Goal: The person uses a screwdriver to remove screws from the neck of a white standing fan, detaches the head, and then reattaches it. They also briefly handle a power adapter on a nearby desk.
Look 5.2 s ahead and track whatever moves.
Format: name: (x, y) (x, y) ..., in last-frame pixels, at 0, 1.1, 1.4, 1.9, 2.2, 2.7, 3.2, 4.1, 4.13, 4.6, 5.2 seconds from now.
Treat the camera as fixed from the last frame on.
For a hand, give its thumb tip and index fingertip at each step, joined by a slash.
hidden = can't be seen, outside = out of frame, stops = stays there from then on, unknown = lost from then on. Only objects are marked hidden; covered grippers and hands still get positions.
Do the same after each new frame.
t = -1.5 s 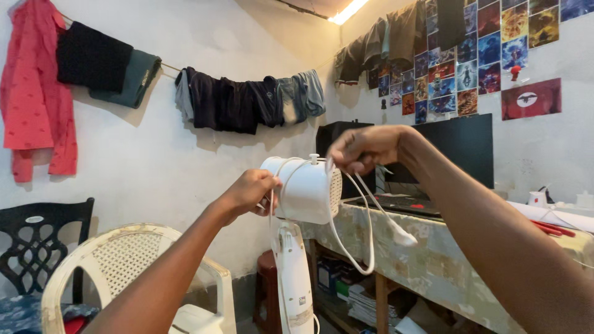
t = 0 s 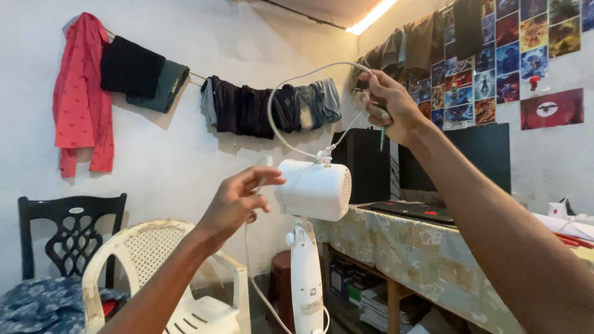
white standing fan: (306, 264) (306, 264) (306, 264) (306, 264) (303, 284) (304, 284) (299, 288) (302, 284) (302, 284) (303, 281) (297, 269)
white power cord with plug: (274, 116) outside outside outside stops
green-handled screwdriver: (382, 135) (310, 330) outside (323, 318) (338, 259) (339, 260) (330, 258) (321, 257) (322, 256) (316, 253) (316, 251)
left hand: (260, 203)/(276, 179) outside outside (307, 319)/(309, 314) (309, 254)/(286, 243) (312, 256)/(313, 249) (308, 262)/(314, 251) (309, 259)/(318, 248) (309, 259)/(318, 248) (309, 258)/(317, 246) (309, 268)/(283, 244)
right hand: (375, 75)/(363, 78) outside outside (324, 323)/(324, 312) (338, 263)/(338, 256) (337, 263)/(338, 259) (329, 262)/(329, 254) (320, 261)/(322, 256) (320, 261)/(322, 255) (313, 260)/(327, 266) (314, 257)/(326, 261)

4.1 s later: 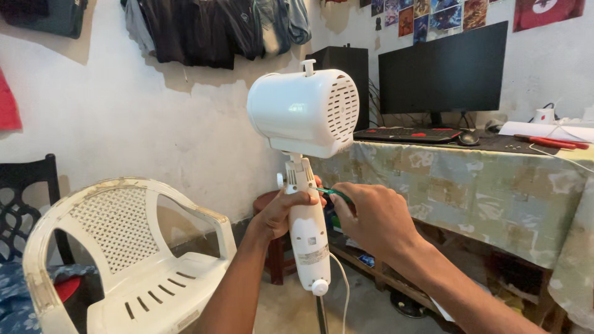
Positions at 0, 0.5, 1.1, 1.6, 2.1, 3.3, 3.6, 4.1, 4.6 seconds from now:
white standing fan: (308, 228) (309, 225) (306, 214) (311, 230) (311, 234) (311, 231) (311, 230) (309, 232) (308, 237)
green-handled screwdriver: (334, 193) (323, 190) (322, 187) (320, 189) (319, 192) (322, 187) (323, 188) (319, 191) hidden
left hand: (313, 198)/(319, 182) (312, 196)/(318, 180) (317, 209)/(280, 184) (313, 195)/(317, 183) (320, 198)/(327, 181) (318, 192)/(320, 178) (319, 193)/(319, 180) (321, 200)/(321, 181) (317, 201)/(324, 182)
right hand: (334, 200)/(334, 192) (321, 199)/(338, 203) (320, 194)/(334, 198) (317, 204)/(335, 194) (320, 199)/(326, 194) (316, 197)/(339, 198) (317, 193)/(336, 195) (321, 203)/(329, 189) (322, 202)/(319, 189)

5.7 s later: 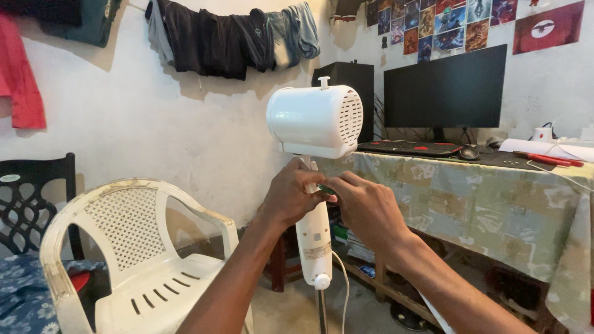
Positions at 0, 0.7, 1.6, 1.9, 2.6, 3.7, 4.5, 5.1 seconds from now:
right hand: (337, 199)/(326, 183) (334, 200)/(327, 188) (327, 201)/(333, 187) (330, 200)/(337, 193) (334, 202)/(341, 197) (334, 202)/(341, 200) (330, 200)/(343, 196) (328, 202)/(342, 194)

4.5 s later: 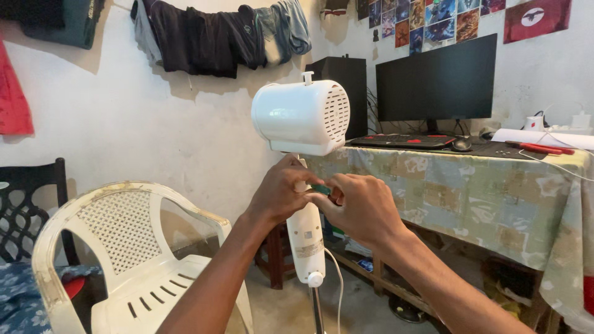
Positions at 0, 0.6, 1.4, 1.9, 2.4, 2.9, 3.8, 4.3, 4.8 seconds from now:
white standing fan: (305, 225) (308, 225) (306, 225) (306, 228) (306, 227) (307, 226) (310, 227) (312, 228) (358, 236)
green-handled screwdriver: (321, 188) (320, 188) (316, 184) (318, 187) (318, 186) (319, 186) (321, 208) (281, 194) (369, 200)
left hand: (319, 197)/(319, 181) (318, 197)/(316, 181) (317, 192)/(322, 176) (319, 195)/(317, 180) (319, 195)/(320, 180) (318, 194)/(319, 179) (323, 219)/(319, 206) (288, 194)/(298, 197) (351, 203)/(368, 209)
right hand: (317, 197)/(331, 192) (316, 198)/(330, 190) (323, 194)/(321, 187) (322, 196)/(327, 188) (319, 195)/(329, 189) (319, 196)/(328, 186) (331, 198)/(331, 193) (288, 170)/(300, 175) (350, 170)/(352, 179)

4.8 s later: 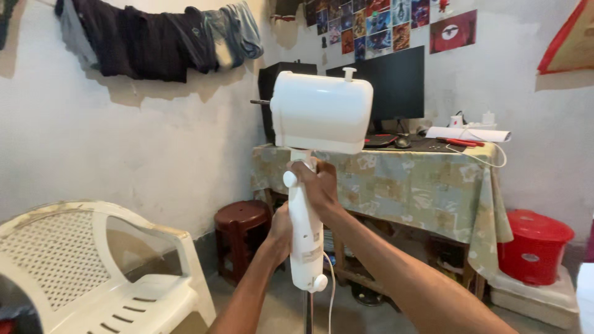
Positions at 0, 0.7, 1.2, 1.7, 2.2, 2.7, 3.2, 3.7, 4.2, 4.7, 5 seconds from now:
white standing fan: (305, 227) (481, 207) (556, 229) (583, 229) outside (507, 214) (297, 216) (270, 225) stops
green-handled screwdriver: (313, 192) (453, 187) (525, 208) (549, 213) (561, 217) (477, 184) (345, 194) (233, 203) (309, 209) outside outside
left hand: (297, 197)/(313, 201) (453, 187)/(458, 208) (528, 206)/(528, 225) (551, 215)/(550, 235) (566, 216)/(561, 234) (474, 187)/(479, 210) (291, 189)/(309, 194) (234, 206)/(249, 208) (310, 213)/(313, 218) outside outside
right hand: (292, 165)/(295, 174) (537, 153)/(477, 157) (590, 187)/(564, 183) outside/(575, 196) outside/(588, 199) (556, 162)/(515, 161) (298, 165)/(291, 164) (263, 175)/(258, 178) (311, 200)/(304, 196) outside outside

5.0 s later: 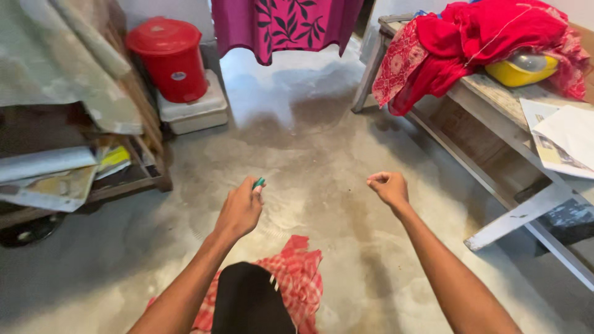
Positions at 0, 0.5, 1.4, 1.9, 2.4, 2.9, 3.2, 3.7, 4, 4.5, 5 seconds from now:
green-handled screwdriver: (259, 184) (263, 185) (202, 157) outside outside outside outside outside outside outside outside
small metal screw: hidden (371, 203) (326, 151) hidden hidden hidden hidden hidden hidden hidden hidden
left hand: (258, 188)/(261, 188) (265, 187)/(267, 184) (204, 162)/(208, 157) outside outside outside outside outside outside outside outside
right hand: (369, 183)/(371, 181) (372, 205)/(375, 199) (342, 140)/(336, 135) (171, 19)/(154, 10) outside outside outside outside outside outside outside

